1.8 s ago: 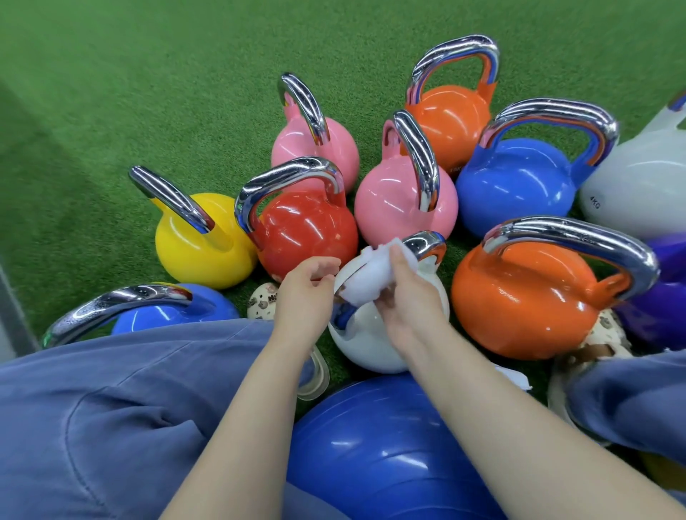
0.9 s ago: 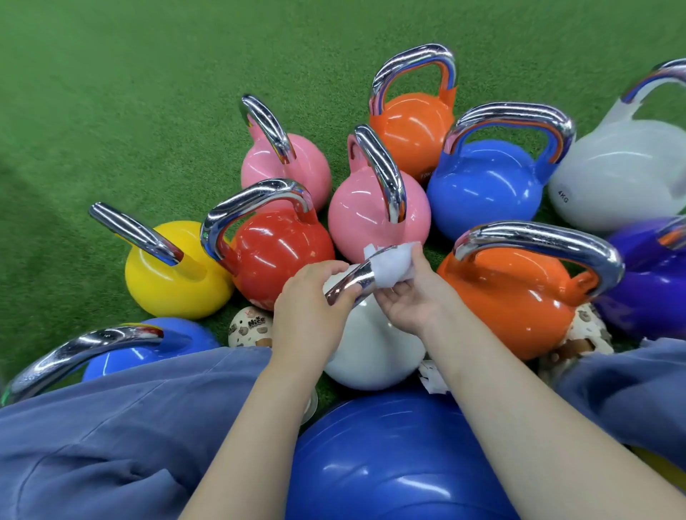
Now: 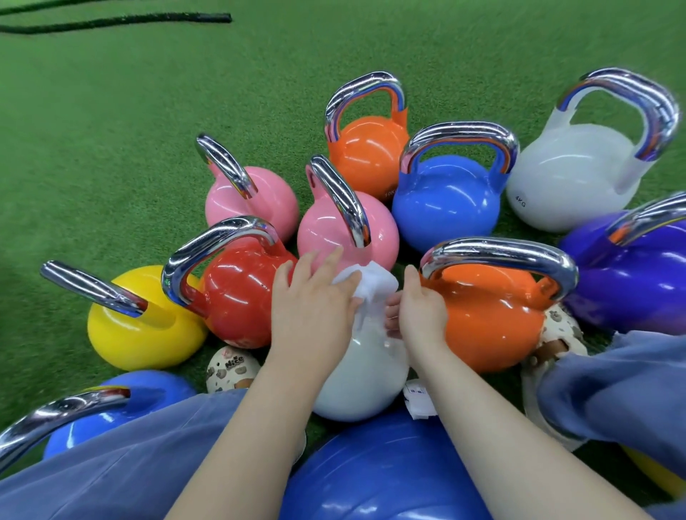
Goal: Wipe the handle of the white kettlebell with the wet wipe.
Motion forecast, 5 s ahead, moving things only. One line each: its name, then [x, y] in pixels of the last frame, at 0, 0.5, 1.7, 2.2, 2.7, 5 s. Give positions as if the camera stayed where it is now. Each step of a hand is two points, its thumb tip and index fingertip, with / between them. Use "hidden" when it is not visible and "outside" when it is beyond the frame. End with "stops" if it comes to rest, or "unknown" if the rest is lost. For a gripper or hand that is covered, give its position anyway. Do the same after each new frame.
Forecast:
white wet wipe: [370, 283] [360, 291] [386, 297] [383, 297] [369, 275] [369, 283]
left hand: [350, 299]/[345, 290] [355, 311]/[353, 291] [326, 290]/[327, 276] [323, 293]/[326, 280] [341, 237]/[348, 255] [373, 268]/[380, 285]
right hand: [405, 268]/[385, 301] [358, 302]/[350, 266] [376, 305]/[375, 310] [355, 304]/[359, 295] [362, 306]/[365, 271] [381, 300]/[355, 281]

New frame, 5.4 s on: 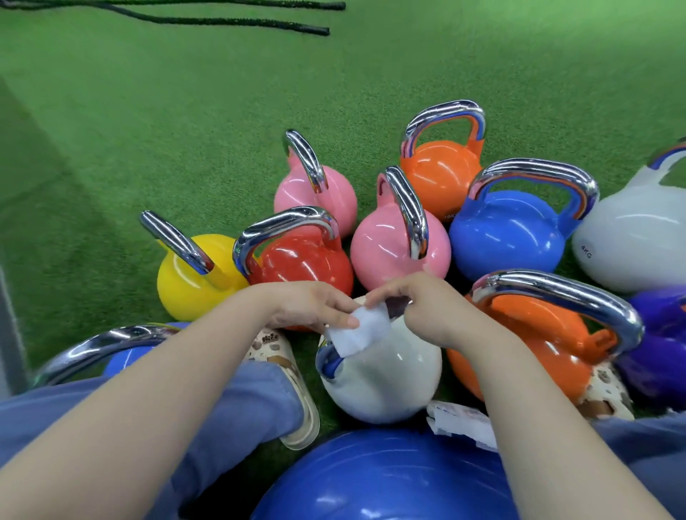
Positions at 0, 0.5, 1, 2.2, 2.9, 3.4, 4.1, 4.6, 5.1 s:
white wet wipe: [359, 329] [360, 327] [416, 302] [329, 368] [336, 371] [358, 338] [392, 293] [431, 278] [489, 256]
left hand: [357, 327]/[370, 329] [384, 307]/[381, 323] [411, 272]/[409, 291] [346, 370]/[331, 348] [356, 362]/[345, 354] [394, 333]/[368, 318] [423, 294]/[425, 288] [459, 276]/[451, 286] [478, 211]/[510, 219]
right hand: [415, 310]/[360, 303] [460, 332]/[443, 313] [427, 334]/[409, 324] [393, 351]/[368, 336] [396, 342]/[372, 327] [418, 337]/[408, 330] [456, 326]/[439, 315] [473, 321]/[453, 309] [508, 231]/[516, 233]

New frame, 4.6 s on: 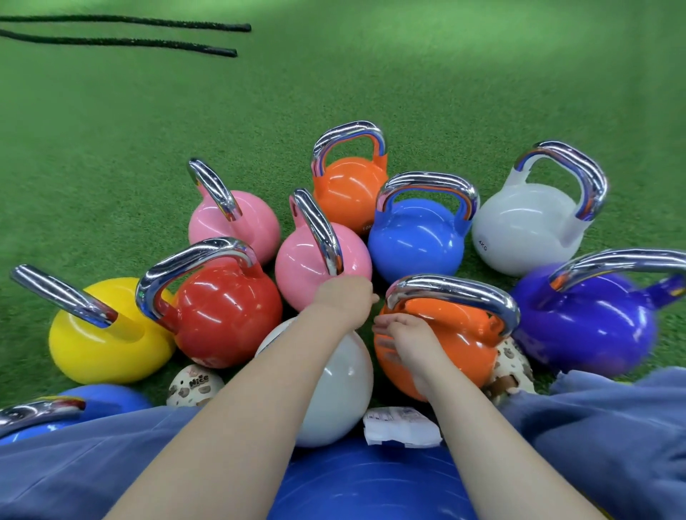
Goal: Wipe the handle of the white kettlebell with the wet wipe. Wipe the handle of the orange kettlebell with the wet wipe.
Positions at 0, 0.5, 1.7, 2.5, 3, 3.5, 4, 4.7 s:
white wet wipe: [343, 295] [384, 269] [427, 295] [403, 281] [401, 282] [396, 291] [419, 290] [400, 283]
left hand: [371, 288]/[366, 298] [369, 229]/[395, 234] [410, 300]/[399, 275] [386, 342]/[368, 316] [372, 347]/[365, 322] [378, 329]/[382, 311] [391, 320]/[387, 287] [395, 342]/[401, 345]
right hand: [389, 328]/[371, 319] [398, 244]/[403, 246] [414, 288]/[432, 277] [382, 313]/[374, 299] [389, 295]/[397, 287] [401, 320]/[382, 305] [413, 320]/[410, 282] [409, 305]/[407, 308]

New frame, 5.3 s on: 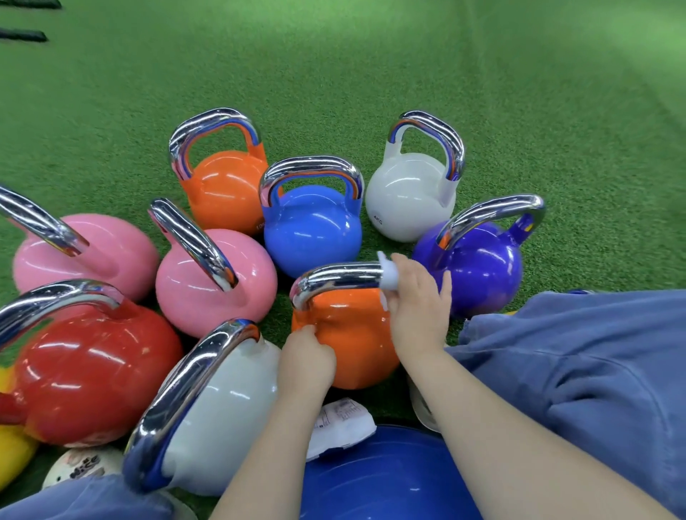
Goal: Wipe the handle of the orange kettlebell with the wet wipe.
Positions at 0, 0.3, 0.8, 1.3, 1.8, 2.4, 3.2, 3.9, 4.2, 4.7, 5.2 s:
white wet wipe: [387, 276] [387, 274] [398, 280] [384, 306] [391, 313] [396, 302] [353, 281] [343, 286] [353, 283] [319, 290] [302, 308]
left hand: [313, 346]/[318, 325] [331, 341]/[343, 313] [336, 341]/[348, 309] [336, 345]/[349, 311] [334, 344]/[349, 311] [334, 352]/[349, 309] [293, 303]/[301, 289] [308, 298]/[302, 301] [312, 240]/[312, 227] [297, 255]/[319, 268] [289, 281]/[304, 286]
right hand: [390, 287]/[395, 255] [387, 283]/[386, 259] [392, 283]/[396, 263] [393, 294]/[418, 289] [386, 295]/[409, 297] [391, 290]/[395, 278] [318, 276]/[333, 252] [341, 265]/[324, 270] [334, 261]/[325, 258] [348, 263]/[333, 267] [354, 258]/[345, 262]

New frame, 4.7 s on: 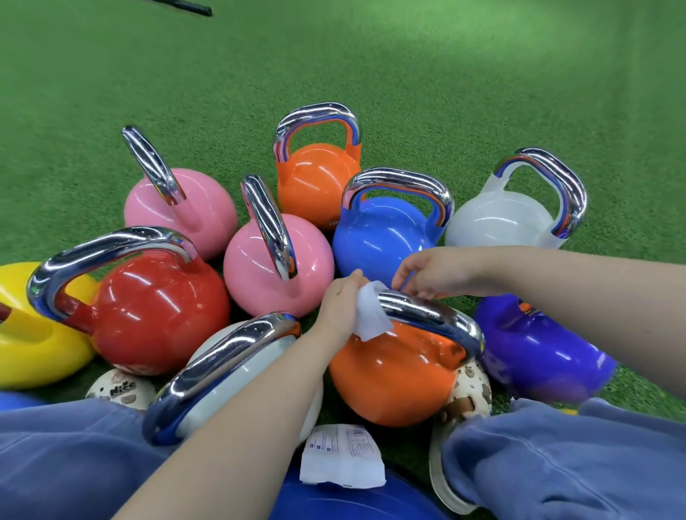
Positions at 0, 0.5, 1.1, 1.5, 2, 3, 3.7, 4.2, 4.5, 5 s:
white wet wipe: [372, 311] [349, 321] [450, 331] [369, 314] [463, 335] [441, 319] [462, 350] [460, 350] [459, 360] [435, 365]
left hand: [362, 268]/[379, 289] [345, 290]/[358, 300] [440, 292]/[438, 287] [375, 291]/[370, 300] [461, 279]/[452, 269] [381, 311]/[391, 313] [382, 392]/[388, 345] stops
right hand: [412, 294]/[394, 294] [419, 290]/[408, 291] [438, 285]/[423, 289] [436, 289]/[422, 294] [466, 263]/[445, 259] [442, 304]/[443, 323] [461, 317]/[460, 327] [467, 309]/[453, 317] [473, 327]/[463, 334] [433, 361]/[448, 362]

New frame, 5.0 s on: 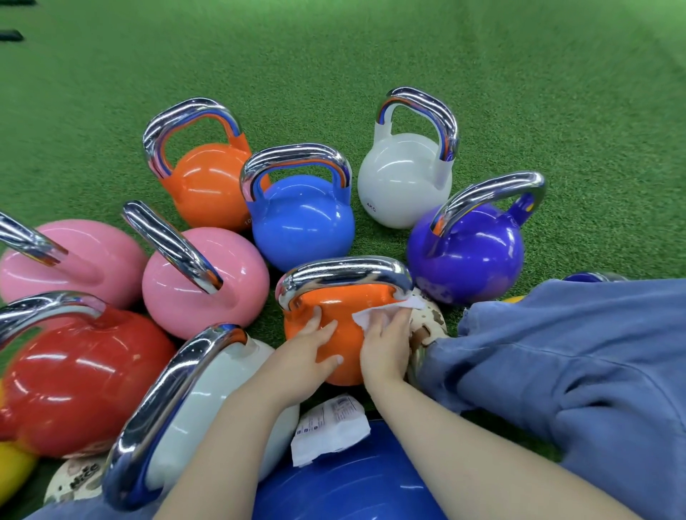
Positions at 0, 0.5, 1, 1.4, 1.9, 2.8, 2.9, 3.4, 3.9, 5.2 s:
white wet wipe: [384, 312] [378, 296] [390, 260] [332, 276] [353, 275] [337, 280] [326, 281] [298, 297] [292, 308] [372, 143]
left hand: [342, 351]/[338, 310] [344, 351]/[340, 310] [342, 356]/[339, 313] [321, 314]/[326, 320] [338, 280]/[334, 261] [298, 267]/[303, 254] [288, 271]/[296, 259] [276, 310]/[291, 297] [288, 320]/[293, 307] [343, 124]/[326, 73]
right hand: [380, 309]/[395, 305] [385, 289]/[391, 290] [379, 271]/[383, 238] [321, 284]/[312, 242] [349, 253]/[338, 247] [318, 260]/[321, 269] [304, 262]/[308, 266] [282, 282]/[301, 290] [274, 301]/[288, 301] [383, 122]/[363, 119]

